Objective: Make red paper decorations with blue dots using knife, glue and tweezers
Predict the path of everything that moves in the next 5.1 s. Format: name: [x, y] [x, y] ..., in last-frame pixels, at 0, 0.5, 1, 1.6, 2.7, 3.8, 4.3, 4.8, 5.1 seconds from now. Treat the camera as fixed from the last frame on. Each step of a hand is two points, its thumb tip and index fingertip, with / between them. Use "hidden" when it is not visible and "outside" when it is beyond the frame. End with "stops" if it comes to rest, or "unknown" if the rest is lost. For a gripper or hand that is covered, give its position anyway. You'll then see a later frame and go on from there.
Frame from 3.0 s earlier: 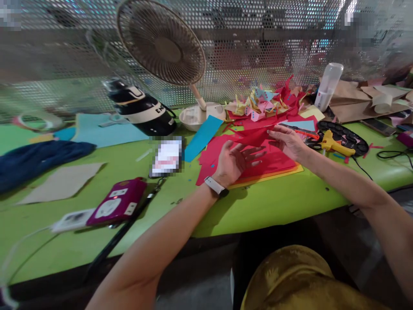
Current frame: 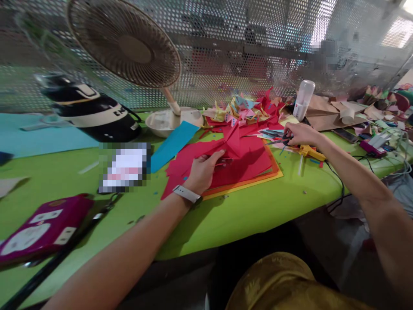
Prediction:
folded red paper piece: [232, 141] [230, 142] [229, 142] [228, 140] [221, 138] [222, 139] [222, 138] [226, 140] [227, 139]
black-handled scissors: [283, 139] [267, 146] [244, 156] [243, 161] [243, 166] stops
left hand: [227, 150]/[225, 153] [228, 148]/[226, 153] [220, 149]/[216, 156] [218, 146]/[214, 155] [213, 142]/[213, 149] [215, 144]/[213, 150] [213, 144]/[213, 150] [217, 145]/[217, 152] [218, 145]/[218, 152]

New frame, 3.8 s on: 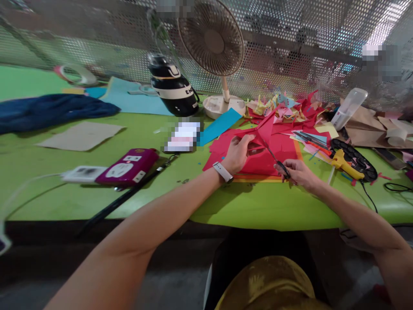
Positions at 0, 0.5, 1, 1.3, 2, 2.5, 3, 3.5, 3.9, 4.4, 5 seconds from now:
folded red paper piece: [263, 132] [263, 131] [266, 133] [267, 133] [271, 136] [271, 137] [271, 137] [271, 138] [271, 138] [272, 139] [260, 136]
black-handled scissors: [276, 161] [276, 162] [277, 160] [277, 161] [277, 161] [277, 160] [278, 160] [278, 160] [278, 160] [277, 160] [299, 149]
left hand: [256, 135]/[253, 140] [254, 135]/[253, 140] [258, 137]/[255, 143] [258, 137]/[256, 143] [262, 140]/[256, 146] [263, 141]/[256, 148] [264, 141]/[258, 149] [264, 141]/[258, 148] [264, 141]/[258, 150] [264, 143]/[257, 151] [254, 134]/[253, 137]
right hand: [270, 166]/[281, 174] [270, 167]/[281, 174] [272, 164]/[281, 173] [269, 164]/[281, 173] [268, 164]/[279, 171] [268, 164]/[280, 172] [269, 163]/[280, 171] [270, 164]/[280, 171] [270, 164]/[280, 172] [271, 162]/[281, 172] [299, 153]/[304, 155]

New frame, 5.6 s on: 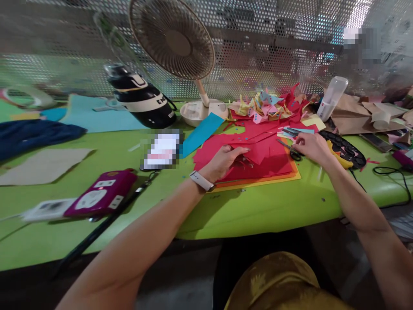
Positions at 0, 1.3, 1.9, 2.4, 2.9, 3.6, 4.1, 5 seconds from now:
folded red paper piece: [254, 152] [257, 165] [260, 174] stops
left hand: [251, 150]/[249, 156] [252, 163]/[255, 158] [255, 200]/[260, 175] [256, 197]/[260, 173] stops
right hand: [292, 146]/[294, 144] [272, 166]/[268, 169] [267, 171]/[268, 175] [265, 165]/[268, 168] [266, 164]/[265, 166] [265, 166]/[265, 164] [267, 168]/[265, 163] [266, 166]/[266, 160]

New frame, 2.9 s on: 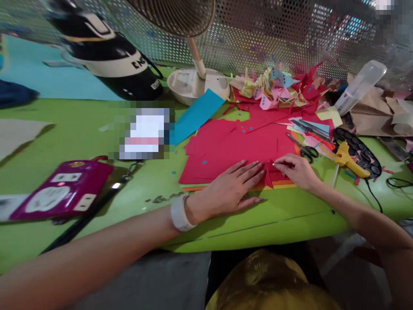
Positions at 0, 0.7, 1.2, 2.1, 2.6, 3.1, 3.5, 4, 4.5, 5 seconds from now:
right hand: [274, 164]/[272, 166] [272, 167]/[272, 163] [274, 168]/[273, 163] [273, 166]/[274, 160] [274, 167]/[273, 161] [273, 167]/[272, 160] stops

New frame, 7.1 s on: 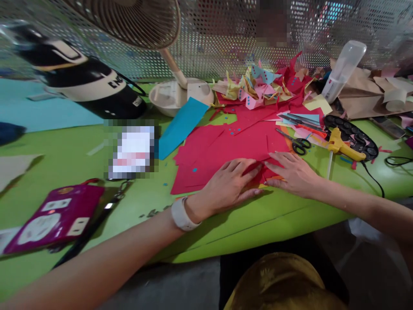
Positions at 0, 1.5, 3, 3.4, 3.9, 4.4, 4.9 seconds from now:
left hand: [261, 192]/[264, 167] [262, 195]/[266, 175] [267, 169]/[249, 182] [250, 175]/[258, 161] [252, 175]/[259, 162] [250, 174]/[260, 161] [248, 177]/[253, 171]
right hand: [265, 181]/[262, 165] [271, 170]/[280, 172] [268, 171]/[283, 170] [270, 170]/[284, 171] [267, 177]/[269, 173] [259, 166]/[262, 168] [260, 167]/[262, 168]

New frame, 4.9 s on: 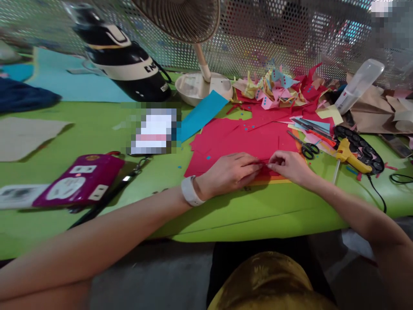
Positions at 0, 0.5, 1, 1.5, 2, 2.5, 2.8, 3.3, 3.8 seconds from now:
left hand: [257, 173]/[261, 169] [263, 179]/[264, 170] [260, 170]/[264, 167] [256, 168]/[265, 165] [265, 181]/[266, 163] [261, 180]/[267, 162] [263, 184]/[268, 162] stops
right hand: [268, 166]/[269, 167] [270, 165]/[269, 166] [272, 165]/[269, 165] [276, 158]/[272, 155] [279, 154]/[272, 158] [272, 163]/[270, 159] [278, 161]/[272, 160] [276, 163]/[270, 162] [281, 168]/[273, 171]

